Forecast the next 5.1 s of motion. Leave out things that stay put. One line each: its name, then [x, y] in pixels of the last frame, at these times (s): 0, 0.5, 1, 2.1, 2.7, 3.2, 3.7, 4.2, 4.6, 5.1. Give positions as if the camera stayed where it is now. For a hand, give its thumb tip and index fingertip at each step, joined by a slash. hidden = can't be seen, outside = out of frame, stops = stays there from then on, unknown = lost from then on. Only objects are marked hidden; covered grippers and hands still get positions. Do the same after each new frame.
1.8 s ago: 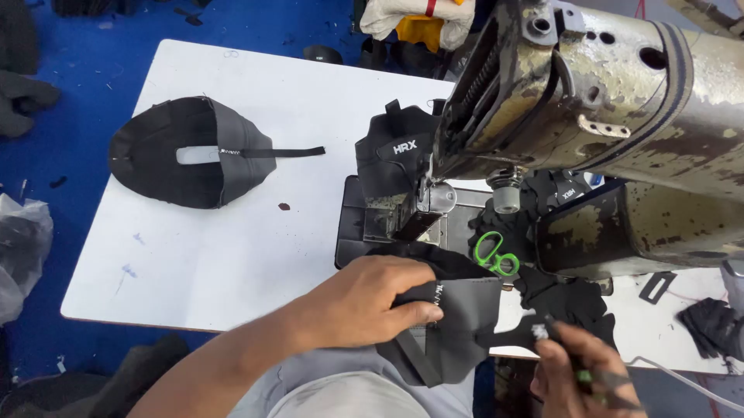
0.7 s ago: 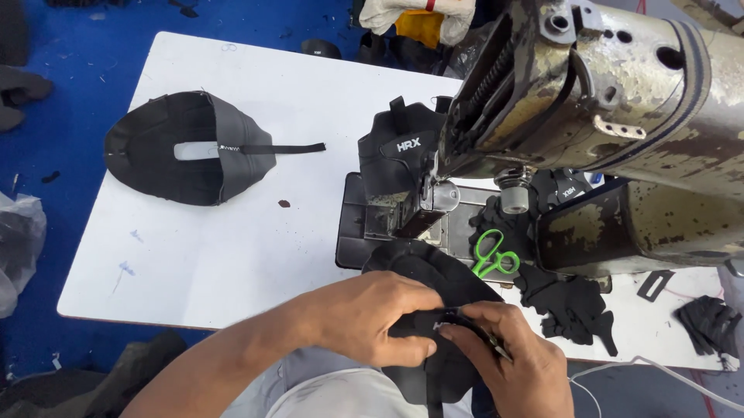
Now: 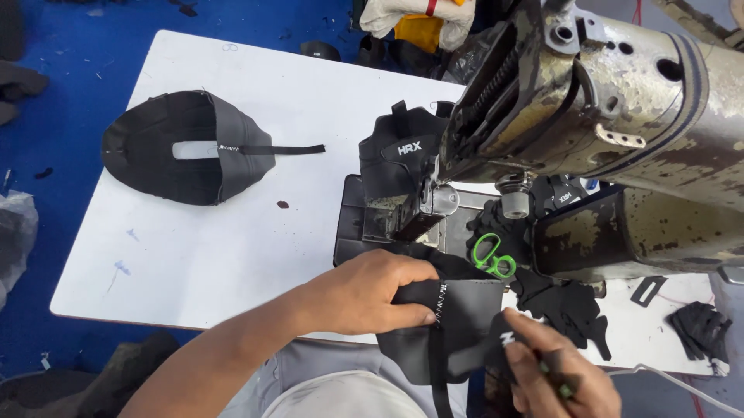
black shoe upper with strap: [439, 316] [435, 316] [448, 315] [434, 325] [430, 316] [429, 315] [425, 317] [425, 318] [422, 312] [421, 260]
black HRX logo patch: [507, 341] [477, 345] [448, 356] [433, 343] [430, 330] [430, 328] [427, 328] [424, 332] [422, 326] [417, 264]
small green thread snips: [556, 383] [506, 350] [507, 372] [514, 316] [489, 300] [488, 298] [489, 302] [487, 302] [485, 295] [480, 237]
left hand: [430, 323]/[428, 300] [427, 336]/[428, 317] [437, 327]/[436, 303] [439, 316]/[429, 304] [433, 300]/[422, 293] [428, 306]/[423, 294] [425, 307]/[420, 295] [423, 309]/[419, 293] [418, 298]/[415, 291] [417, 233]/[414, 230]
right hand: [503, 354]/[507, 316] [466, 344]/[487, 307] [463, 346]/[472, 349] [477, 309]/[474, 286] [437, 321]/[476, 289] [437, 318]/[472, 284] [441, 327]/[474, 290] [439, 328]/[473, 289] [437, 322]/[470, 281] [434, 259]/[466, 218]

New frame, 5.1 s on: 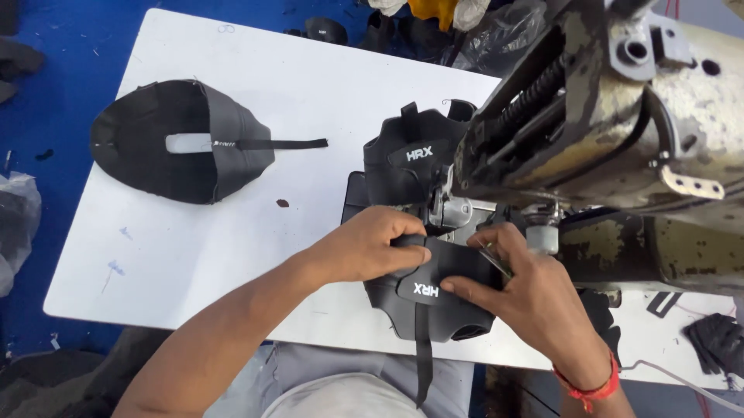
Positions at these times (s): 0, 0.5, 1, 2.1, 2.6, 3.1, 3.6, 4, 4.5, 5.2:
black shoe upper with strap: [430, 284] [425, 208] [429, 211] [432, 212] [426, 212] [439, 209] [440, 201] [443, 171] [441, 164] [432, 211]
black HRX logo patch: [425, 288] [422, 245] [424, 234] [420, 211] [414, 208] [424, 204] [422, 185] [417, 186] [419, 191] [416, 214]
small green thread snips: [496, 261] hidden hidden hidden [485, 221] [496, 226] [479, 226] hidden hidden hidden
left hand: [427, 257]/[423, 250] [422, 221]/[415, 227] [421, 213]/[426, 208] [402, 159]/[402, 119] [435, 219]/[415, 174] [429, 222]/[415, 167] [427, 205]/[424, 150] [421, 210]/[395, 168] [427, 222]/[389, 176] [395, 202]/[385, 196]
right hand: [444, 284]/[481, 237] [448, 249]/[459, 214] [448, 238]/[457, 214] [485, 238]/[449, 213] [446, 239]/[461, 208] [467, 220]/[473, 200] [459, 216]/[474, 219] [495, 198]/[487, 173] [467, 236]/[474, 218] [515, 237]/[520, 228]

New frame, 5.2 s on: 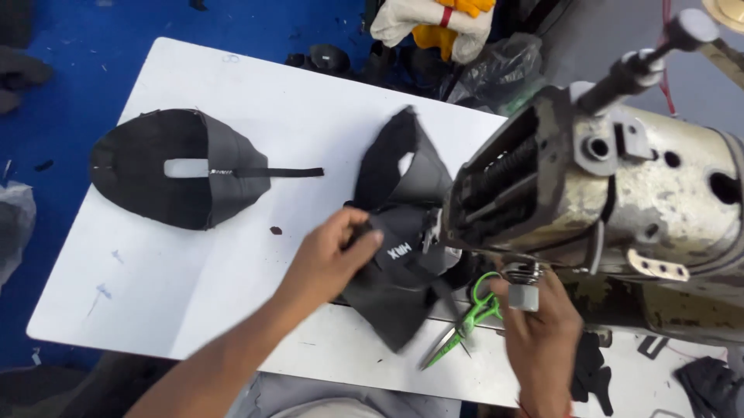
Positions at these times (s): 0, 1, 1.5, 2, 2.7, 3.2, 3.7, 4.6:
black shoe upper with strap: [395, 273] [333, 373] [333, 373] [333, 373] [401, 291] [396, 282] [394, 274] [410, 276]
black shoe upper with HRX logo: [401, 163] [316, 215] [307, 216] [299, 236] [410, 57] hidden hidden hidden
black HRX logo patch: [399, 251] hidden hidden [407, 274] [404, 264] [412, 244] [407, 244] [414, 259]
small green thread snips: hidden [409, 287] [428, 301] [447, 314] [460, 282] [466, 265] [481, 267] [505, 278]
left hand: [380, 235]/[372, 227] [330, 267]/[344, 244] [323, 275]/[341, 246] [275, 300]/[281, 268] [385, 297]/[402, 241] [412, 244]/[399, 245] [404, 241]/[397, 248] [413, 267]/[403, 242]
right hand: [495, 279]/[501, 269] [389, 287]/[423, 272] [362, 241]/[394, 249] [400, 316]/[452, 291] [490, 276]/[484, 261] [450, 277]/[440, 272] [449, 268]/[459, 266] [477, 260]/[465, 253]

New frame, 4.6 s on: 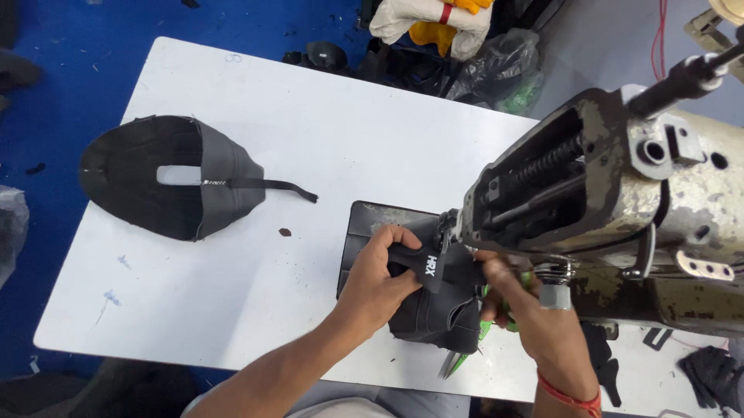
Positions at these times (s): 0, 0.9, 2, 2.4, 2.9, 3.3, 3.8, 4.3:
black shoe upper with strap: [436, 288] [441, 285] [434, 281] [423, 275] [430, 254] [437, 249] stops
black HRX logo patch: [430, 266] [432, 265] [431, 265] [426, 264] [430, 259] [430, 250] [433, 243] [434, 245]
small green thread snips: [520, 282] [514, 275] [497, 275] [495, 275] [498, 272] [502, 266] [503, 274] [460, 338]
left hand: [427, 273]/[416, 248] [424, 275]/[421, 250] [429, 270]/[418, 239] [425, 256]/[429, 245] [429, 252]/[428, 246] [426, 242]/[419, 241] [430, 255]/[428, 217] [431, 264]/[430, 218]
right hand: [491, 264]/[477, 257] [477, 269]/[475, 261] [455, 272]/[472, 256] [451, 270]/[467, 250] [456, 265]/[471, 268] [457, 258]/[458, 262] [473, 281]/[475, 250] [434, 317]/[460, 284]

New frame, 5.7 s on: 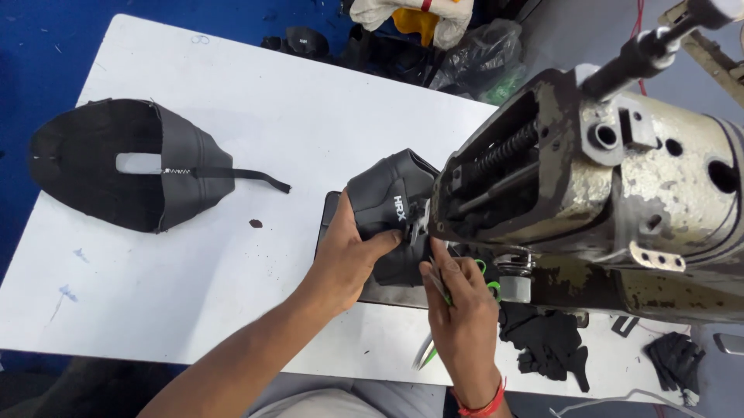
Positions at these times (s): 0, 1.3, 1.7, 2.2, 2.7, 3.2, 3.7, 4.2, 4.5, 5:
black shoe upper with strap: [395, 217] [378, 256] [387, 256] [392, 253] [404, 238] [393, 231] [391, 213] [398, 207] [402, 203] [402, 203]
black HRX logo patch: [400, 209] [398, 240] [398, 248] [394, 255] [400, 246] [408, 230] [416, 215] [425, 199] stops
small green thread snips: [439, 286] [426, 314] [427, 304] [435, 303] [444, 285] [438, 289] [437, 279] [438, 371] [441, 367] [504, 361]
left hand: [403, 236]/[382, 185] [389, 260]/[402, 225] [394, 266]/[401, 226] [395, 276]/[402, 224] [400, 257]/[400, 199] [415, 221]/[450, 191] [422, 205]/[455, 191] [450, 181]/[460, 170] [396, 154]/[381, 105] [347, 359]/[348, 352]
right hand: [426, 272]/[438, 234] [433, 290]/[422, 259] [435, 284]/[426, 253] [443, 278]/[430, 257] [447, 261]/[438, 240] [445, 259]/[440, 243] [454, 266]/[447, 238] [419, 353]/[424, 343] [430, 349]/[432, 343] [492, 346]/[496, 338]

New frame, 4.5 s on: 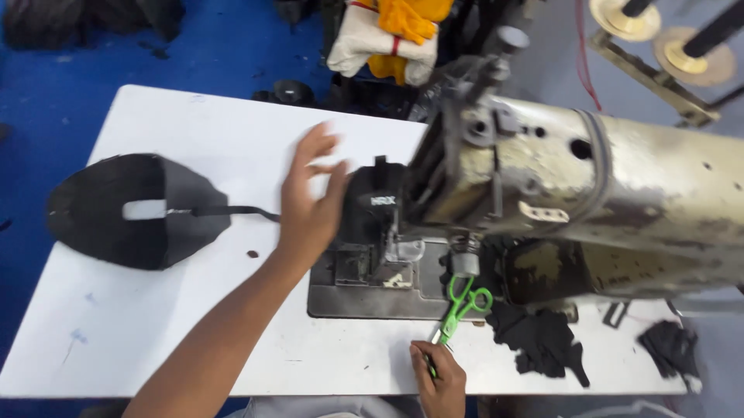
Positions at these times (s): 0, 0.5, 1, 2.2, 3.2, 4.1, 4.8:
black shoe upper with strap: [138, 211] [138, 211] [138, 211] [138, 211] [194, 300] [385, 381] [379, 384]
black HRX logo patch: hidden hidden [535, 329] [508, 336] [515, 337] [449, 401] [385, 399]
small green thread snips: [429, 366] [487, 353] [543, 347] [539, 375] hidden outside [445, 400]
left hand: [344, 164]/[327, 127] [339, 365]/[340, 359] [345, 369]/[347, 360] [284, 292]/[268, 269] [176, 302]/[156, 287] [381, 382]/[378, 346] [381, 387]/[378, 360]
right hand: [417, 349]/[419, 344] [474, 340]/[478, 332] [516, 335]/[547, 327] [529, 363]/[534, 346] [517, 347]/[533, 341] [474, 400]/[484, 381] [408, 396]/[416, 377]

